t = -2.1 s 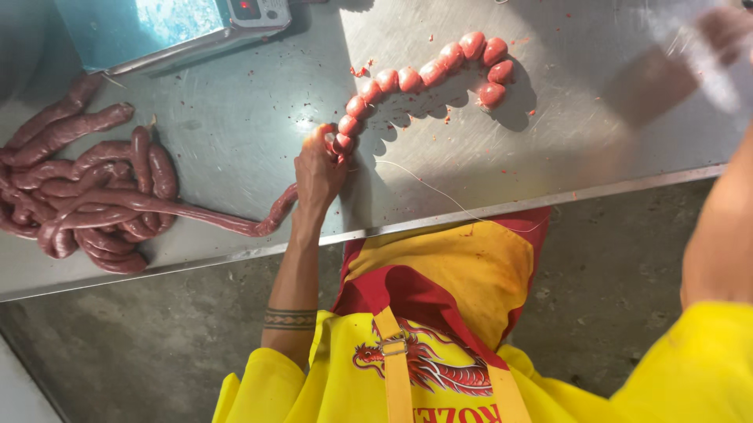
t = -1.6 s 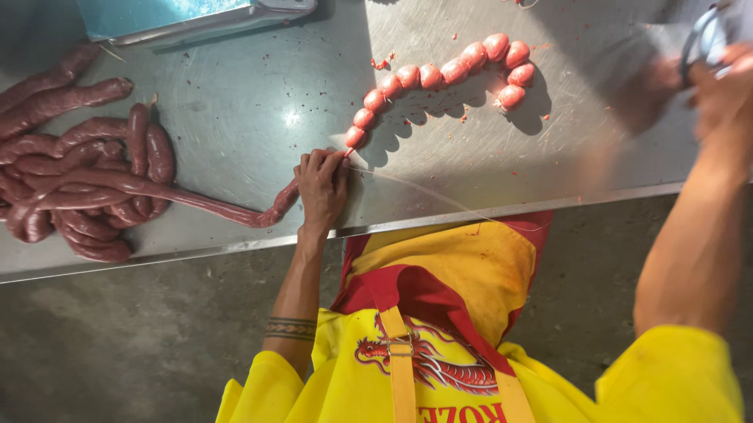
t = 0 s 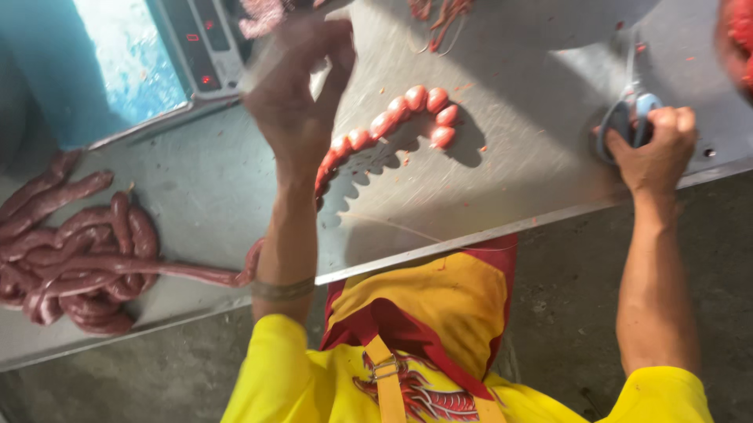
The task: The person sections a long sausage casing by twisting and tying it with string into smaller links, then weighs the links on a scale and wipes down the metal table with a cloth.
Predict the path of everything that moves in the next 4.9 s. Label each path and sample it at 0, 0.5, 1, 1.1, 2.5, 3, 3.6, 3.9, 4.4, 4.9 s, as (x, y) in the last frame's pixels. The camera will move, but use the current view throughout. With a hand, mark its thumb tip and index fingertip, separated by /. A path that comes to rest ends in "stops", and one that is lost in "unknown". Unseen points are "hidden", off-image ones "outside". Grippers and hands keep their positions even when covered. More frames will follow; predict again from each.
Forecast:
chain of tied sausage links: (379, 127) (379, 127) (373, 102) (371, 98) (357, 109) (376, 72) (388, 84) stops
blue-handled scissors: (629, 108) (625, 117) (629, 70) (640, 71) stops
left hand: (349, 75)/(346, 64) (385, 28)/(374, 8) (361, 101)/(355, 85) (362, 98)/(359, 79) (383, 108)/(381, 105) (427, 94)/(400, 64) (436, 103)/(431, 79) (417, 108)/(421, 98) (519, 69)/(517, 62) outside
right hand: (610, 140)/(646, 138) (603, 150)/(628, 152) (614, 88)/(645, 82) (529, 83)/(541, 70) (437, 106)/(433, 81) (424, 30)/(426, 25) (563, 75)/(555, 70) (615, 142)/(614, 138) (605, 148)/(606, 144) (610, 148)/(613, 142)

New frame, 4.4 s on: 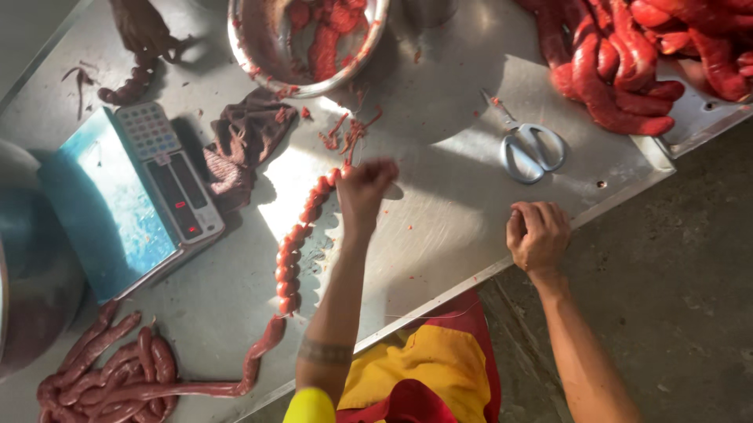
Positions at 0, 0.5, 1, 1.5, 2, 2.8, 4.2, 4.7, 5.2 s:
chain of tied sausage links: (309, 214) (309, 214) (304, 207) (84, 369) (95, 278) (69, 264) hidden hidden hidden
left hand: (391, 167)/(391, 160) (294, 3)/outside (305, 215)/(294, 214) (70, 312)/(78, 309) (131, 271)/(115, 274) (90, 233)/(71, 243) unknown
right hand: (516, 210)/(516, 205) (517, 212)/(517, 205) (530, 198)/(528, 195) (550, 199)/(543, 198) (531, 200)/(525, 197) (551, 197)/(545, 196) (548, 193)/(569, 181) (546, 181)/(565, 177) (551, 191)/(563, 188)

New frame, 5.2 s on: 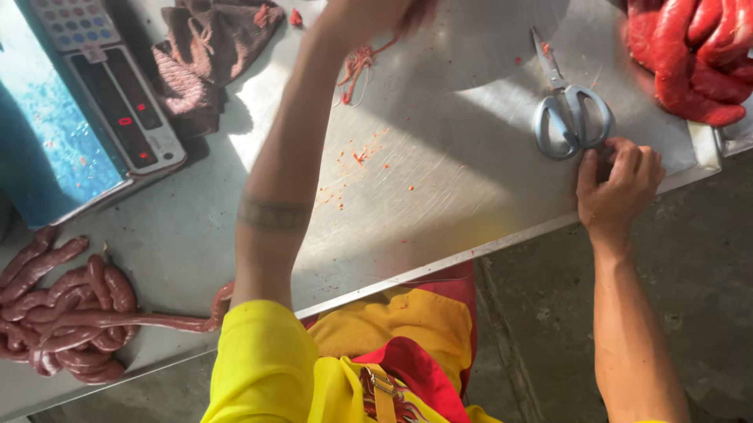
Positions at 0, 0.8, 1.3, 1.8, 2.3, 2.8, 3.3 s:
dark pinkish cloth: (212, 59) (208, 105) (200, 174) (277, 178) (289, 173) (301, 168) (293, 208)
left hand: outside (347, 85)/(341, 65) (155, 241)/(125, 220) (282, 216)/(235, 187) (504, 141)/(484, 132) (264, 196)/(268, 184) (301, 250)/(257, 212)
right hand: (591, 154)/(605, 153) (593, 139)/(628, 108) (605, 165)/(613, 139) (611, 205)/(634, 184) (617, 211)/(633, 188) (643, 209)/(650, 201) (607, 197)/(626, 173)

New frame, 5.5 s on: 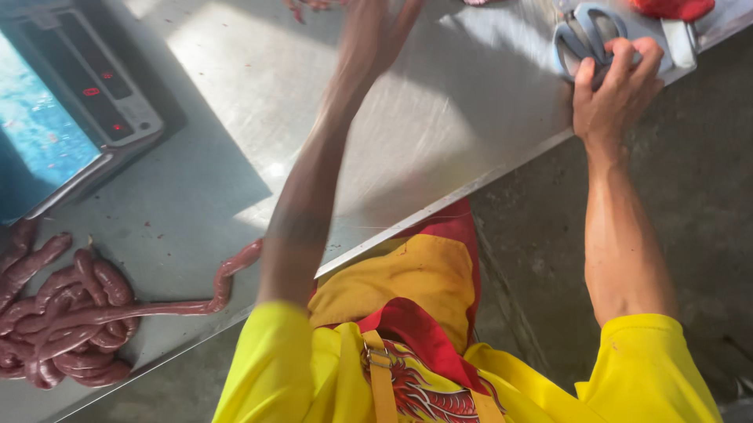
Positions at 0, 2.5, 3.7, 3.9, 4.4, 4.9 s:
long stuffed sausage casing: (141, 310) (333, 86) (251, 156) (233, 200) (184, 200) (207, 230)
left hand: (419, 25)/outside (281, 117)/(261, 116) (252, 209)/(233, 197) (204, 229)/(205, 226) (225, 218)/(183, 210) (250, 194)/(238, 189)
right hand: (589, 78)/(606, 57) outside outside outside outside (260, 132)/(239, 100)

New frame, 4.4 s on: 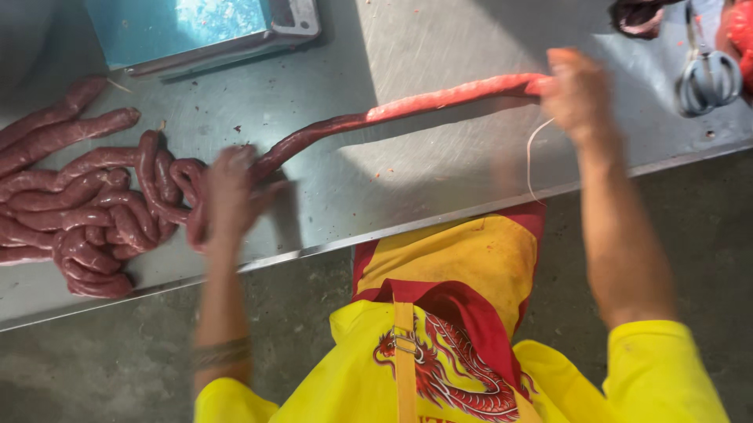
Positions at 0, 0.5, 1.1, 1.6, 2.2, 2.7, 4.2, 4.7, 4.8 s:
long stuffed sausage casing: (282, 150) (273, 190) (322, 163) (305, 167) (319, 149) (306, 153) (319, 139) (310, 214) (317, 215)
white tying string: (531, 150) (531, 150) (531, 150) (531, 150) (502, 167) (505, 185) (536, 139) stops
left hand: (283, 186)/(249, 161) (319, 175)/(312, 165) (324, 179)/(305, 150) (366, 133)/(362, 118) (494, 204)/(506, 206) (465, 154)/(461, 158) (323, 146)/(302, 149) (370, 187)/(340, 164) (378, 173)/(354, 152)
right hand: (531, 85)/(536, 59) (355, 128)/(356, 94) (476, 105)/(475, 86) (453, 100)/(464, 65) (533, 213)/(520, 212) (531, 214)/(520, 213) (437, 168)/(473, 137) (484, 82)/(476, 53) (426, 108)/(428, 69)

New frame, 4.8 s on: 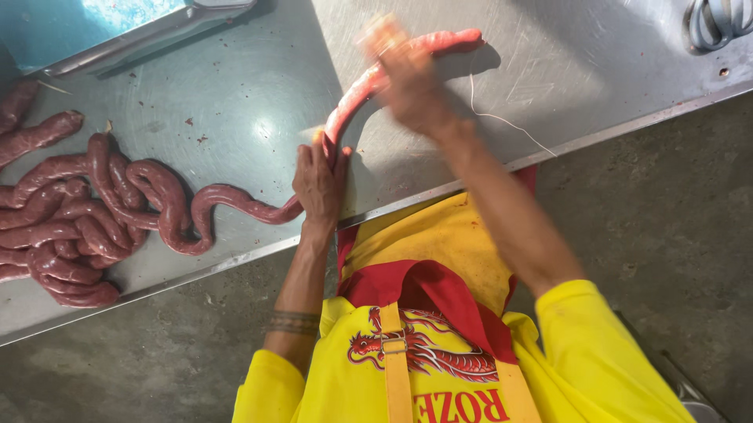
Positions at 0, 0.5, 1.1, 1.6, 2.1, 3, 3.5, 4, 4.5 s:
long stuffed sausage casing: (288, 211) (289, 208) (286, 213) (288, 209) (295, 199) (289, 213) (268, 206) (269, 204) (285, 201)
white tying string: (494, 118) (494, 118) (538, 120) (531, 51) (509, 145) (502, 173) (497, 189) (505, 165) (544, 97)
left hand: (347, 158)/(318, 140) (438, 94)/(423, 39) (456, 49)/(458, 19) (442, 60)/outside (438, 49)/(439, 32) (411, 73)/(413, 50) (408, 81)/(431, 61) (409, 75)/(415, 73) (401, 81)/(415, 69)
right hand: (384, 81)/(379, 38) (500, 50)/(518, 12) (605, 190)/(599, 183) (552, 50)/(581, 13) (561, 232)/(551, 223) (411, 125)/(417, 80) (593, 279)/(586, 271) (619, 238)/(618, 230) (613, 159)/(651, 143)

